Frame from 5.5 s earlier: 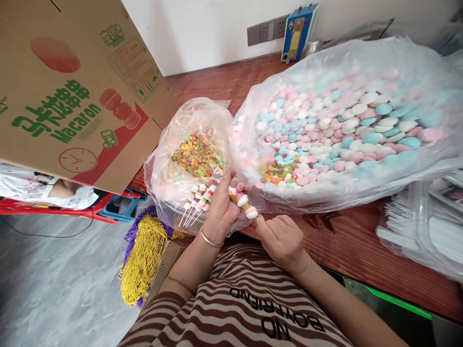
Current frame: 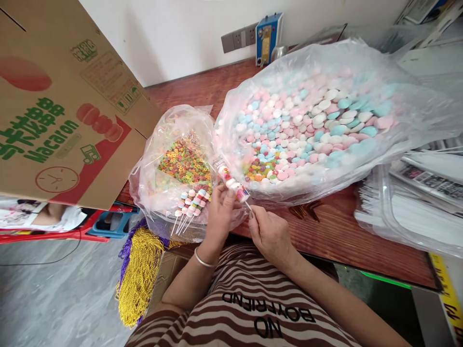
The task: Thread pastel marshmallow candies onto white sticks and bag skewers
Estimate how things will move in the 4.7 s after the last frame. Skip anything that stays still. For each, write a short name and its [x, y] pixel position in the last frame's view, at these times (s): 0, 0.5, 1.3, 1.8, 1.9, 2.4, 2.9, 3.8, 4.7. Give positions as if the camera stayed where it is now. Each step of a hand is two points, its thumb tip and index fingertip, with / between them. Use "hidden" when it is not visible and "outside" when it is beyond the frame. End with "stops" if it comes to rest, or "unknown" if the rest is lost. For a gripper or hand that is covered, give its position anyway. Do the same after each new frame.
marshmallow candy skewer: [233, 185] [227, 192] [238, 187] [242, 188] [241, 188] [245, 190] [244, 192] [256, 194] [283, 195]
clear printed candy wrapper: [229, 179] [224, 190] [236, 184] [240, 185] [239, 185] [242, 187] [242, 188] [255, 190] [283, 191]
left hand: [232, 189]/[234, 186] [225, 173]/[230, 182] [250, 210]/[253, 212] [252, 200]/[253, 201] [256, 203]/[256, 198] [257, 202]/[256, 200] [260, 211]/[260, 207] [263, 214]/[261, 214] [292, 219]/[288, 222]
right hand: [251, 216]/[246, 216] [245, 220]/[245, 231] [257, 211]/[253, 207] [262, 216]/[254, 204] [261, 213]/[252, 209] [262, 206]/[261, 210] [258, 210]/[259, 218] [309, 205]/[299, 199] [316, 215]/[308, 212]

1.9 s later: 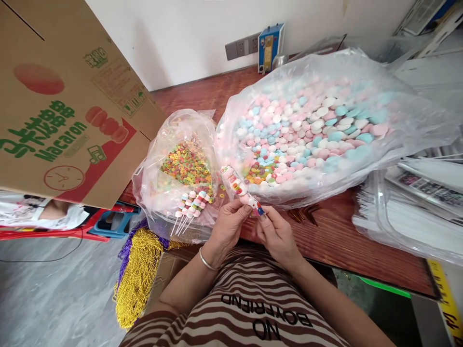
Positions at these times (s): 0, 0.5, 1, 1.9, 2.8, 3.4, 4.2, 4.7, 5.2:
marshmallow candy skewer: [239, 190] [243, 192] [242, 194] [253, 196] [280, 198] [269, 200] [288, 203] [280, 196] [278, 194]
clear printed candy wrapper: [237, 187] [241, 189] [240, 191] [253, 192] [280, 194] [270, 197] [292, 202] [283, 191] [281, 189]
gold twist tie: hidden hidden hidden hidden [307, 217] [302, 213] [273, 211] [272, 213] [267, 209]
left hand: [253, 205]/[254, 201] [255, 205]/[254, 203] [257, 213]/[258, 209] [260, 216]/[258, 216] [288, 221]/[284, 225] [271, 210]/[273, 213] [267, 214]/[272, 209] [274, 212]/[274, 213] [267, 210]/[273, 207]
right hand: [259, 215]/[250, 211] [259, 208]/[259, 212] [255, 212]/[257, 220] [307, 209]/[297, 203] [312, 218]/[304, 215] [307, 226]/[302, 229] [273, 213]/[273, 221] [274, 212]/[273, 216] [272, 213]/[270, 216]

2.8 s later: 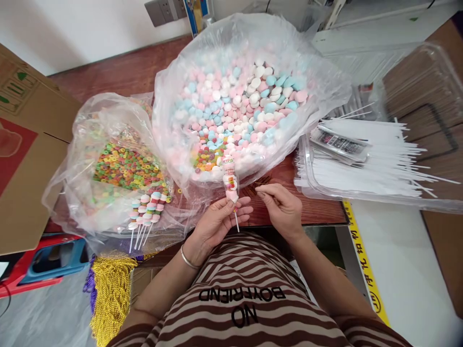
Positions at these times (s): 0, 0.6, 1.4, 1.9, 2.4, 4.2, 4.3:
marshmallow candy skewer: [231, 181] [223, 185] [240, 183] [230, 179] [228, 177] hidden [164, 277]
clear printed candy wrapper: [230, 177] [223, 182] [243, 181] [231, 174] [230, 172] hidden [164, 277]
gold twist tie: [258, 193] [251, 190] [228, 196] [226, 198] [221, 195] hidden hidden
left hand: [240, 202]/[240, 206] [225, 195]/[229, 197] [223, 200]/[227, 193] [226, 197]/[229, 197] [220, 197]/[227, 192] unknown
right hand: [261, 193]/[255, 191] [257, 201]/[254, 205] [227, 197]/[230, 205] [228, 196]/[228, 200] [225, 198]/[225, 201] [206, 226]/[201, 227] [299, 158]/[291, 154]

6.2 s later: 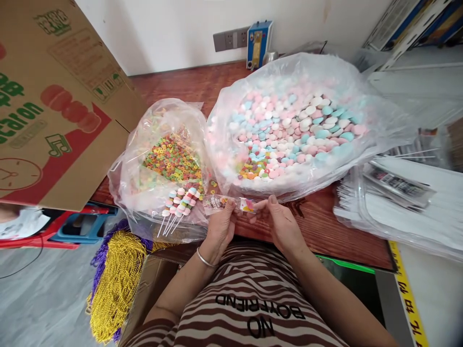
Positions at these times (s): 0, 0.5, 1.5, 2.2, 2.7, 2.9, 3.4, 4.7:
clear printed candy wrapper: [231, 204] [231, 206] [220, 202] [214, 205] [219, 205] [216, 206] [202, 208] [206, 207]
left hand: [236, 198]/[232, 208] [241, 201]/[233, 205] [219, 194]/[220, 200] [216, 204]/[218, 203] [225, 200]/[222, 202] [221, 197]/[220, 205] [204, 204]/[207, 204] [208, 199]/[212, 203]
right hand: [266, 197]/[254, 215] [251, 208]/[248, 204] [243, 210]/[240, 214] [226, 209]/[223, 205] [234, 201]/[228, 198] [229, 206]/[225, 202] [211, 208]/[209, 212] [217, 207]/[215, 204]

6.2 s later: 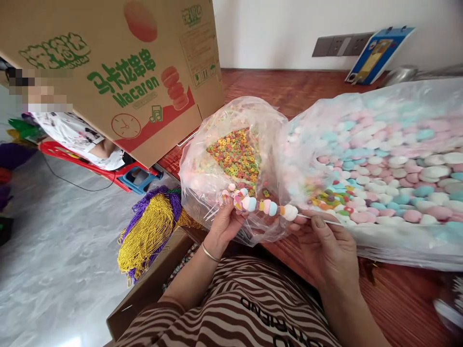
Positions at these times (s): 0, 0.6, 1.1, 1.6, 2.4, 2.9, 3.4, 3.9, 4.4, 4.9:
clear printed candy wrapper: [230, 198] [239, 194] [265, 182] [272, 181] [300, 185] [281, 182] [280, 186] [280, 191] [288, 195] [280, 193]
marshmallow candy skewer: [263, 206] [269, 213] [280, 216] [285, 216] [302, 209] [288, 211] [291, 211] [290, 214] [293, 211] [285, 212]
left hand: [233, 192]/[235, 199] [255, 200]/[250, 199] [286, 191]/[280, 184] [288, 184]/[289, 191] [316, 211]/[309, 200] [301, 176]/[295, 176] [292, 178]/[297, 191] [299, 182]/[296, 198] [309, 197]/[310, 210] [293, 177]/[291, 182]
right hand: [312, 218]/[305, 213] [315, 253]/[301, 233] [305, 249]/[298, 252] [308, 243]/[295, 257] [321, 240]/[312, 247] [309, 241]/[304, 247] [319, 237]/[306, 247] [307, 243]/[303, 243] [306, 234]/[303, 239] [310, 245]/[309, 237]

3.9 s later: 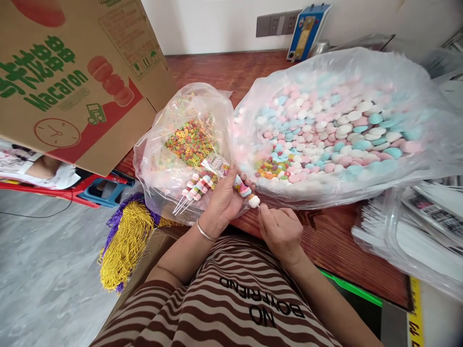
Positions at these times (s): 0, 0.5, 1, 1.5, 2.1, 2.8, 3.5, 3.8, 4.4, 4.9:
clear printed candy wrapper: [224, 171] [231, 173] [223, 173] [229, 170] [230, 174] [242, 175] [237, 179] [243, 172] [264, 177] [277, 189]
marshmallow candy skewer: [244, 190] [245, 187] [239, 189] [241, 193] [240, 189] [246, 184] [242, 186] [245, 177] [265, 182] [278, 192]
left hand: [237, 159]/[239, 174] [246, 171]/[251, 181] [229, 156]/[231, 161] [234, 157]/[244, 169] [234, 160]/[244, 173] [254, 172]/[250, 171] [238, 156]/[243, 154] [258, 169]/[260, 168] [274, 197]/[284, 190] [290, 205]/[286, 198]
right hand: [257, 211]/[256, 212] [252, 204]/[253, 208] [257, 212]/[256, 205] [256, 209]/[251, 220] [258, 210]/[255, 222] [259, 210]/[251, 219] [260, 205]/[253, 214] [258, 206]/[252, 210] [276, 207]/[267, 215] [288, 211]/[279, 215]

